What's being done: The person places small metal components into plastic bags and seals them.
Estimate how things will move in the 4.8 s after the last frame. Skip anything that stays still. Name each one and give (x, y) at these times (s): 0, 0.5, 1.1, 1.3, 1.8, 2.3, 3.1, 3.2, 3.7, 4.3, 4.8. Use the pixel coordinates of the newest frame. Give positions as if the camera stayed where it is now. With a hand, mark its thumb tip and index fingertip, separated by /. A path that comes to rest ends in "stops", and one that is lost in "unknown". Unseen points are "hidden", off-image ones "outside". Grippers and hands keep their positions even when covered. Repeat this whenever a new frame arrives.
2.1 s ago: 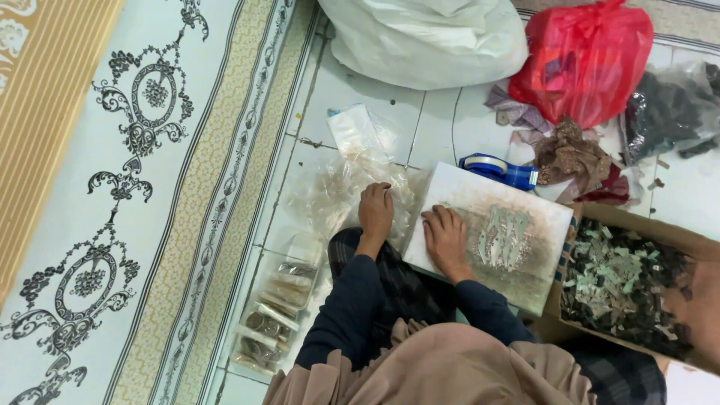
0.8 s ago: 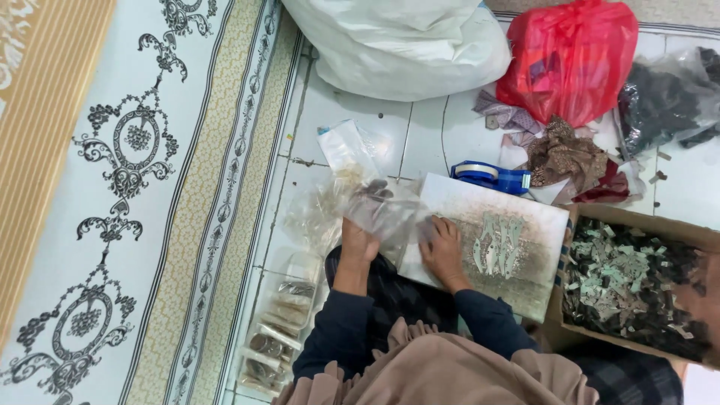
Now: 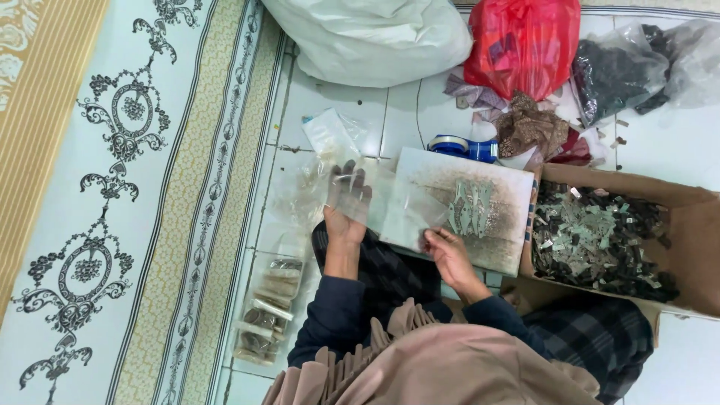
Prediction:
clear plastic bag: (394, 208) (408, 221) (426, 250) (420, 257) (411, 235) (425, 230) (426, 222) (430, 221) (435, 215) stops
flat metal component: hidden hidden hidden hidden hidden hidden hidden (469, 216) (445, 197) hidden hidden
left hand: (333, 178)/(337, 165) (370, 203)/(360, 193) (436, 255)/(433, 231) (417, 248)/(422, 231) (399, 226)/(403, 210) (417, 219)/(420, 201) (417, 206)/(424, 188) (420, 210)/(427, 192) (426, 200)/(432, 182) (417, 203)/(423, 186) (422, 200)/(428, 183)
right hand: (427, 234)/(427, 230) (447, 243)/(448, 242) (424, 246)/(429, 244) (430, 246)/(430, 244) (446, 217)/(456, 210) (472, 206)/(472, 199) (460, 218)/(466, 212) (467, 217)/(468, 214) (453, 197)/(461, 185) (462, 222)/(467, 220) (471, 197)/(478, 187)

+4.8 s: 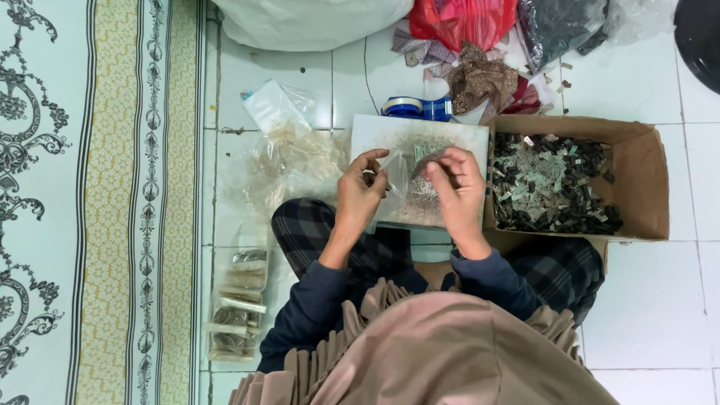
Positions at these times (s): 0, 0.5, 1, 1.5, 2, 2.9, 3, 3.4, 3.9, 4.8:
flat metal component: hidden (452, 176) (448, 176) (410, 169) hidden hidden hidden hidden hidden hidden
flat metal component: hidden hidden hidden hidden hidden hidden hidden (447, 155) (432, 161) hidden
left hand: (381, 173)/(385, 153) (374, 180)/(377, 155) (379, 177)/(383, 156) (383, 171)/(387, 150) (380, 179)/(386, 160) (373, 176)/(378, 157) (367, 184)/(373, 161) (388, 189)/(394, 173) (386, 176)/(392, 158) (384, 177)/(392, 158)
right hand: (431, 163)/(437, 152) (449, 169)/(456, 161) (444, 179)/(448, 169) (420, 158)/(424, 139) (433, 181)/(443, 176) (438, 147)/(442, 141) (451, 145)/(454, 139) (441, 164)/(455, 148) (440, 159)/(450, 149) (450, 154)/(458, 146)

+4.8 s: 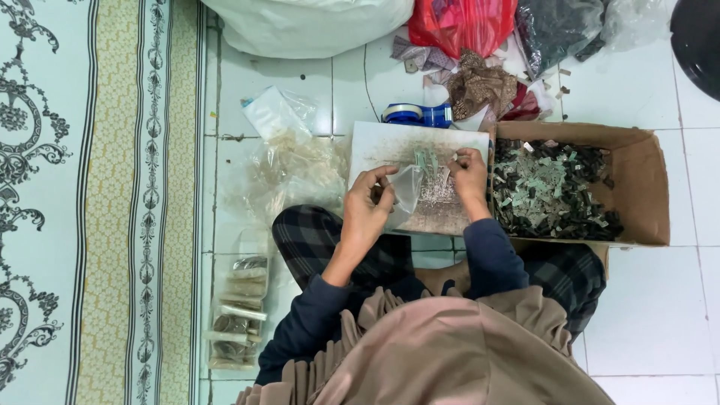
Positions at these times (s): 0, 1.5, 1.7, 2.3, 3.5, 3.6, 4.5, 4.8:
flat metal component: hidden (443, 165) (418, 171) hidden hidden hidden hidden hidden
flat metal component: hidden hidden hidden hidden hidden hidden (427, 158) (393, 163)
left hand: (386, 187)/(393, 167) (389, 183)/(395, 165) (388, 180)/(394, 162) (375, 190)/(380, 171) (377, 186)/(381, 169) (377, 184)/(383, 166) (371, 186)/(376, 168) (372, 179)/(376, 160)
right hand: (450, 161)/(459, 153) (449, 159)/(456, 138) (428, 161)/(433, 142) (422, 168)/(425, 161) (435, 158)/(439, 141) (419, 165)/(424, 146) (422, 162)/(427, 149) (393, 166)/(403, 149)

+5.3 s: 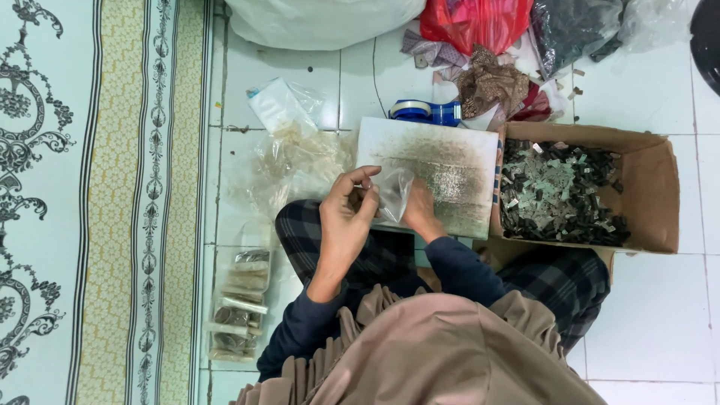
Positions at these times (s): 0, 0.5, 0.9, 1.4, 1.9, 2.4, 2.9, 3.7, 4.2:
clear plastic bag: (391, 195) (398, 190) (389, 189) (406, 190) (404, 171) (401, 182) (405, 186) (411, 151) (407, 169)
left hand: (370, 189)/(375, 168) (375, 181)/(381, 163) (368, 176)/(372, 157) (383, 192)/(385, 171) (347, 192)/(350, 177) (349, 199)/(355, 183) (396, 217)/(402, 203) (402, 157)/(408, 155) (394, 181)/(391, 191)
right hand: (384, 186)/(398, 182) (432, 169)/(435, 151) (405, 173)/(410, 156) (396, 194)/(399, 171) (404, 168)/(400, 164) (407, 200)/(405, 199) (415, 212)/(414, 210) (426, 156)/(423, 156) (416, 179)/(418, 187)

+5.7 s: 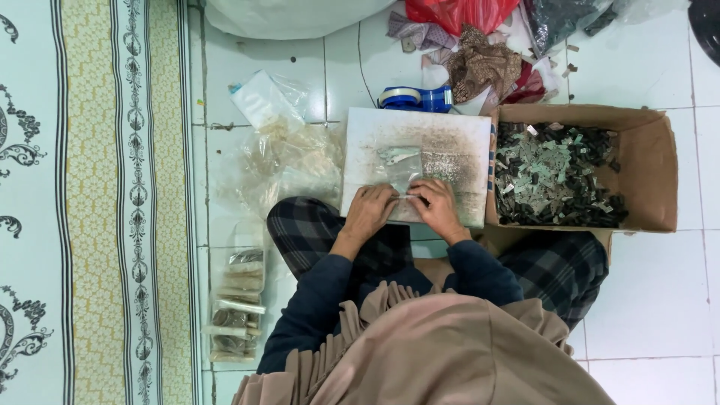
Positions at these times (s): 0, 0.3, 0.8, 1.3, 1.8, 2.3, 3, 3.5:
clear plastic bag: (401, 170) (398, 168) (399, 169) (400, 165) (399, 162) (397, 160) (396, 156) (397, 152)
left hand: (397, 201)/(396, 195) (386, 181)/(384, 181) (385, 174)/(387, 172) (387, 186)/(383, 182) (377, 176)/(383, 171) (388, 170)/(380, 171) (385, 167)/(394, 164) (385, 176)/(393, 163)
right hand: (406, 197)/(408, 192) (412, 179)/(412, 175) (413, 177)/(412, 172) (412, 180)/(412, 176) (415, 176)/(413, 171) (409, 166)/(414, 166) (411, 158)/(417, 161) (437, 94)/(437, 87)

